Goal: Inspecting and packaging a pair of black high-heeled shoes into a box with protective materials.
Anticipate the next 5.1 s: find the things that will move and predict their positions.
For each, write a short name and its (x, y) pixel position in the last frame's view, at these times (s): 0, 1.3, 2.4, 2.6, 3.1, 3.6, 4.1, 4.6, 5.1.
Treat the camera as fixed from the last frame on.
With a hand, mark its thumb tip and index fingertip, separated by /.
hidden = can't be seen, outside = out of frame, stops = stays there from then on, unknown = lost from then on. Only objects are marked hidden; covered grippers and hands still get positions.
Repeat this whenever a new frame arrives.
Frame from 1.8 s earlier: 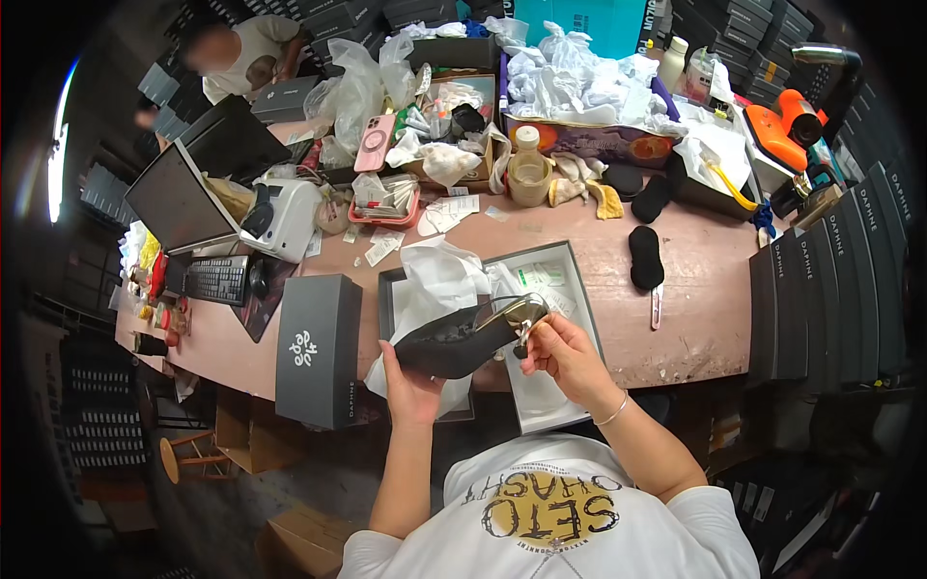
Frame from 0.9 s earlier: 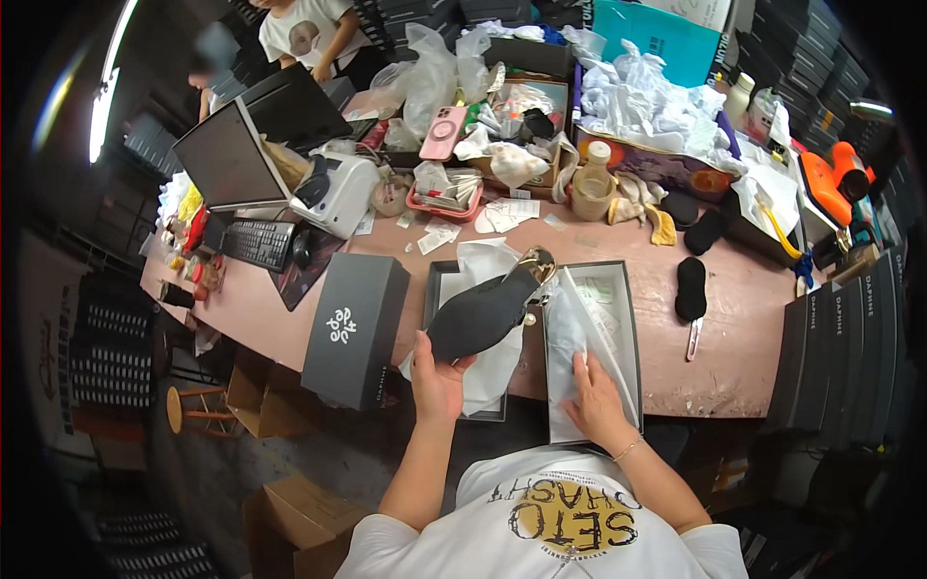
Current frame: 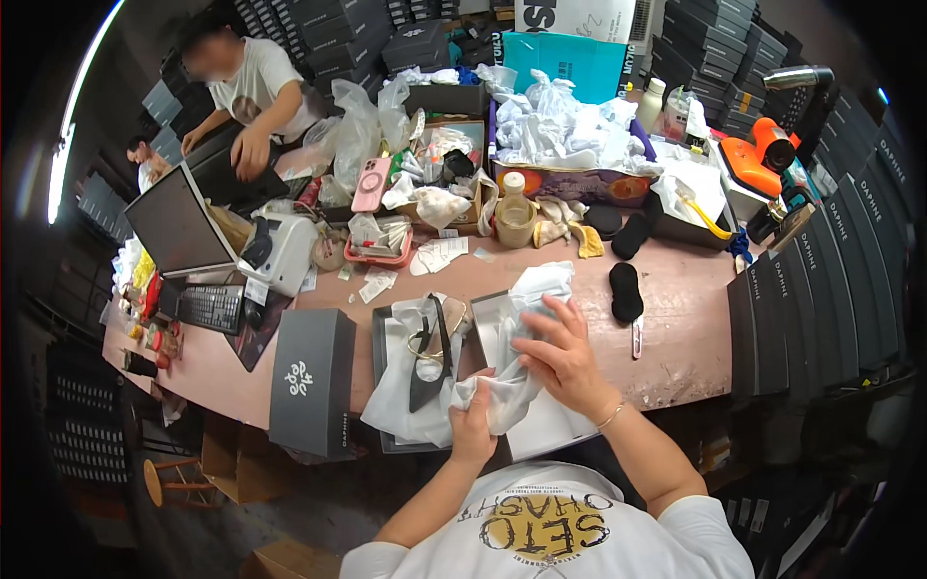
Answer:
black high-heeled slingback shoe: (519, 352) (656, 275) (478, 384) (469, 380) (477, 382) (468, 375) (460, 396) (468, 419) (480, 412)
white shoe dust bag: (521, 336) (557, 324) (557, 363) (529, 345) (528, 337) stops
white paper stuffing ball: hidden (648, 274) (479, 385) (473, 380) (504, 382) (518, 379) (532, 377) stops
left hand: (478, 383)/(488, 363) (544, 422)/(534, 403) (486, 420)/(479, 379) (479, 406)/(461, 367) (487, 415)/(460, 365) (443, 386)/(458, 369) (422, 363)/(446, 350) (452, 381)/(459, 363) (464, 365)/(476, 354)
right hand: (524, 361)/(522, 345) (697, 287)/(680, 280) (515, 370)/(514, 367) (497, 365)/(490, 354) (502, 396)/(502, 375) (494, 407)/(485, 373) (451, 414)/(468, 404) (462, 462)/(469, 433) (470, 424)/(487, 413)

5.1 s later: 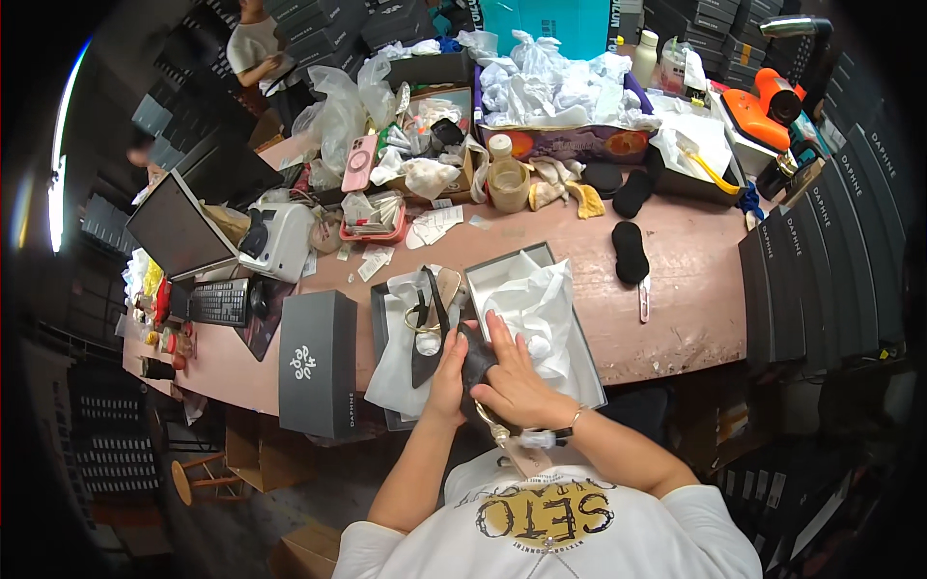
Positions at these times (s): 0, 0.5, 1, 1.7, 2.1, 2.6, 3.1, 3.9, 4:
black high-heeled slingback shoe: (481, 382) (467, 379) (478, 389) (487, 369) (487, 366) (498, 360) (504, 362) (469, 325) (472, 325)
white paper stuffing ball: (537, 347) (537, 347) (537, 347) (544, 321) (495, 375) (508, 373) (505, 359) hidden hidden
left hand: (461, 334)/(475, 322) (436, 339)/(450, 326) (457, 345)/(469, 332) (495, 391)/(493, 374) (498, 409)/(478, 357) (503, 403)/(478, 345) (516, 401)/(489, 356) (475, 336)/(510, 307) (480, 338)/(514, 308)
right hand: (470, 396)/(491, 383) (441, 389)/(461, 374) (473, 402)/(491, 387) (548, 346)/(548, 327) (513, 380)/(506, 351) (515, 387)/(517, 368) (517, 374)/(508, 348) (491, 423)/(491, 393) (493, 421)/(493, 392)

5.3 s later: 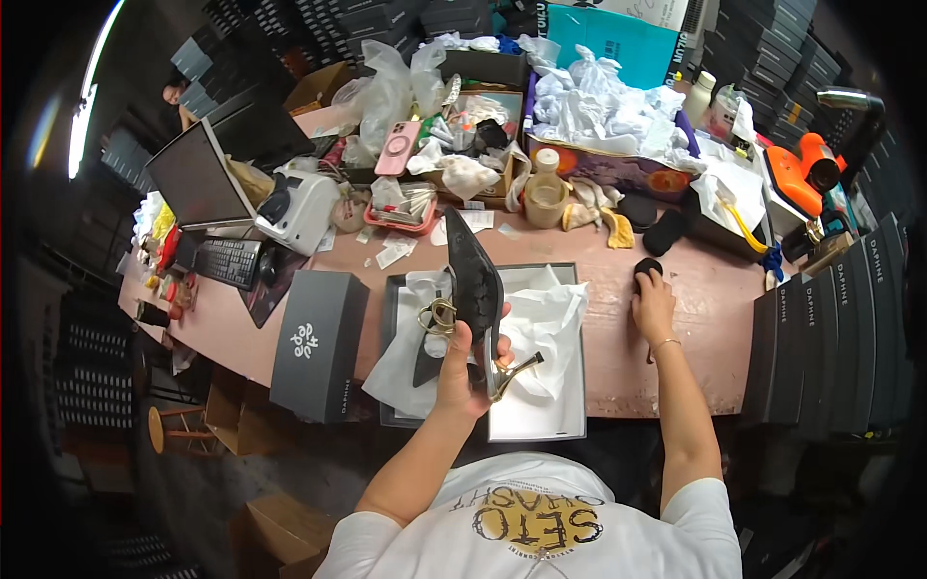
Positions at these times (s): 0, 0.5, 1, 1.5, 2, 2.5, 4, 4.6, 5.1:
black high-heeled slingback shoe: (477, 301) (454, 295) (411, 313) (444, 311) (470, 317) (483, 328) (521, 375) (517, 399) (517, 398)
black polishing sponge: (647, 275) (487, 368) (498, 391) (484, 370) (543, 396) (611, 296) (608, 288) stops
off-white wiping cloth: (592, 201) (592, 201) (592, 201) (592, 201) (592, 201) (592, 201) (588, 187) (572, 389) (542, 355)
left hand: (459, 325)/(500, 310) (442, 323)/(484, 306) (399, 331)/(444, 297) (409, 346)/(447, 331) (441, 332)/(471, 323) (481, 357)/(500, 328) (517, 344)/(519, 329) (491, 351)/(532, 377) (494, 356)/(516, 350)
right hand: (636, 300)/(641, 273) (498, 406)/(486, 373) (509, 414)/(496, 387) (492, 415)/(475, 384) (551, 417)/(546, 382) (582, 344)/(604, 301) (595, 182)/(599, 180) (585, 368)/(581, 356) (549, 339)/(547, 331)

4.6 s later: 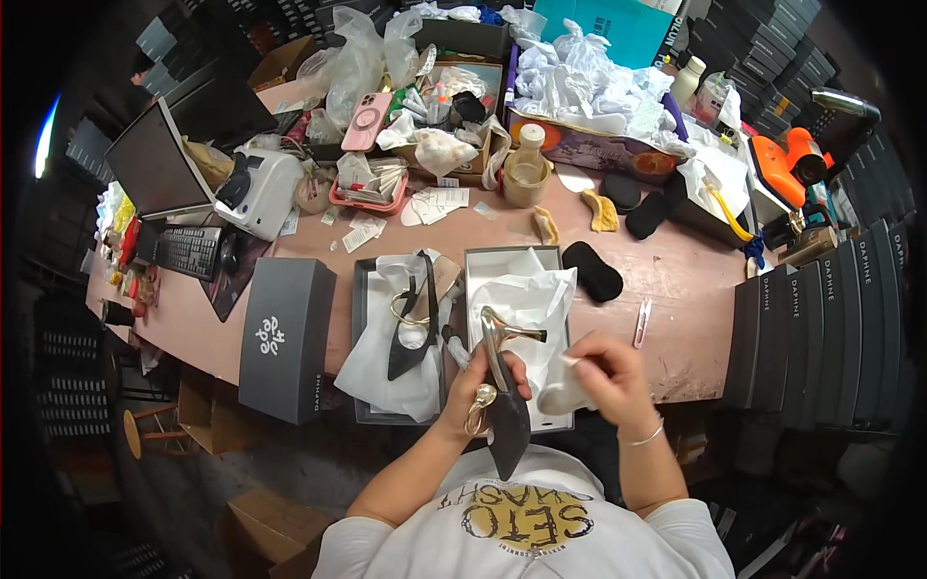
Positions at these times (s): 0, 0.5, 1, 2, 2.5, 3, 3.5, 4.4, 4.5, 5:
black high-heeled slingback shoe: (503, 395) (503, 393) (501, 384) (503, 401) (508, 415) (517, 438) stops
off-white wiping cloth: (566, 388) (529, 349) (525, 134) (535, 139) (569, 404) (556, 390) (534, 412) (542, 388) (528, 395) (538, 391)
left hand: (472, 343)/(518, 370) (474, 347)/(497, 339) (471, 337)/(492, 329) (467, 380)/(487, 339) (486, 401)/(503, 350) (514, 414)/(527, 370) (509, 410)/(522, 369) (502, 411)/(523, 376) stops
right hand: (576, 362)/(571, 350) (536, 331)/(534, 321) (542, 137)/(540, 129) (543, 151)/(550, 128) (566, 360)/(564, 353) (535, 414)/(537, 405) (535, 412)/(537, 407) (528, 411)/(529, 404) stops

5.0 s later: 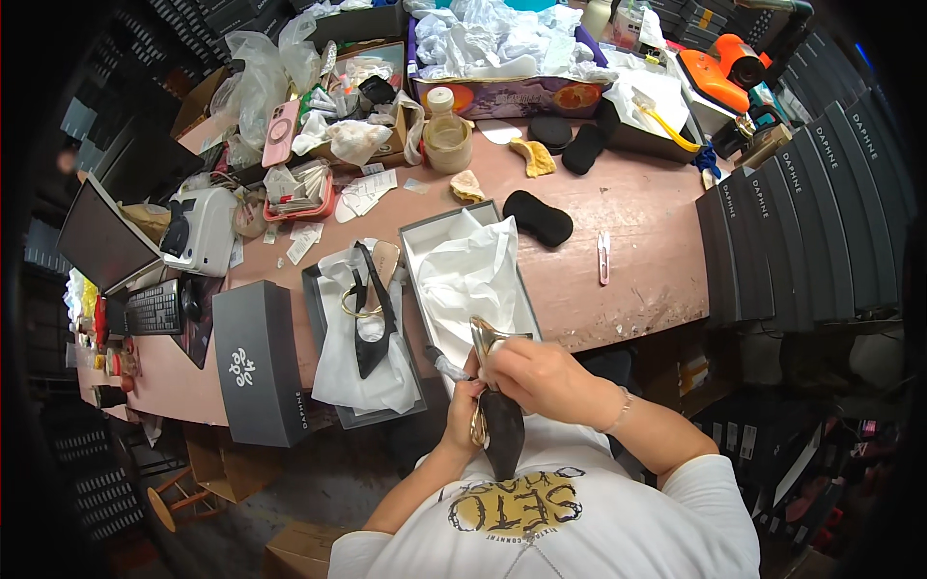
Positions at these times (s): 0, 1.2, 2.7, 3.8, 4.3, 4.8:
black high-heeled slingback shoe: (372, 310) (372, 310) (367, 306) (369, 365) (400, 384) (432, 409)
black high-heeled slingback shoe: (498, 405) (466, 378) (448, 336) stops
off-white wiping cloth: (495, 353) (552, 346) (507, 336) (512, 344) (496, 376) (441, 379)
left hand: (475, 380)/(487, 340) (446, 357)/(469, 310) (373, 289)/(351, 272) (333, 358)/(369, 323) (368, 380)/(407, 369) (404, 400)/(454, 376)
right hand: (497, 374)/(494, 367) (543, 304)/(548, 297) (498, 309)/(502, 311) (506, 317)/(507, 316) (488, 360)/(491, 356) (446, 375)/(445, 370)

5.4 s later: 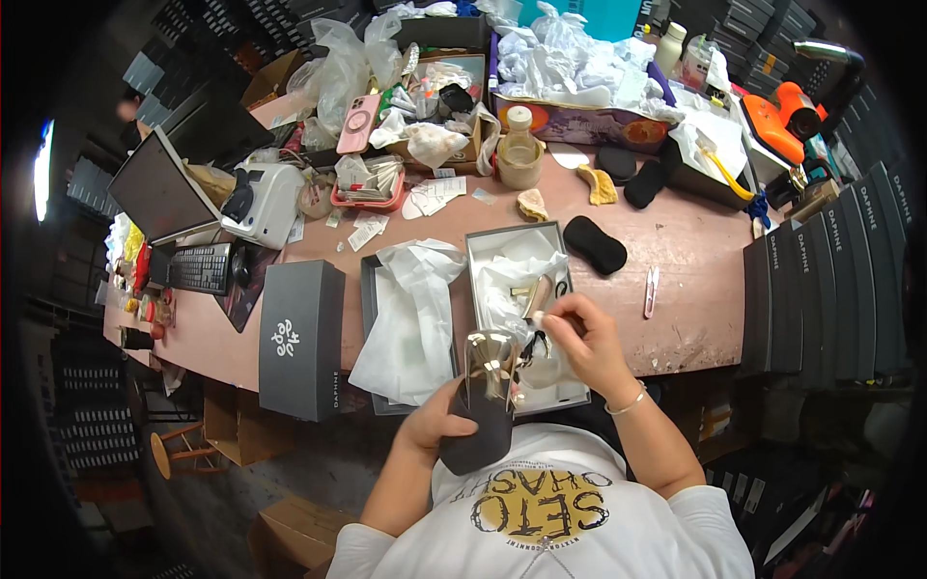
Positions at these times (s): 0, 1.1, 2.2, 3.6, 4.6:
black high-heeled slingback shoe: (482, 405) (481, 396) (461, 395) (618, 300) (605, 333)
white shoe dust bag: (410, 320) (410, 320) (410, 320) (461, 230) (601, 241)
off-white wiping cloth: (547, 340) (552, 340) (582, 316) (622, 176) (622, 176)
left hand: (479, 422)/(505, 380) (486, 412)/(476, 389) (457, 423)/(454, 403) (434, 210)/(435, 208) (543, 283)/(575, 254)
right hand: (547, 320)/(552, 321) (545, 316)/(547, 309) (572, 309)/(576, 305) (645, 333)/(597, 327) (636, 333)/(604, 336)

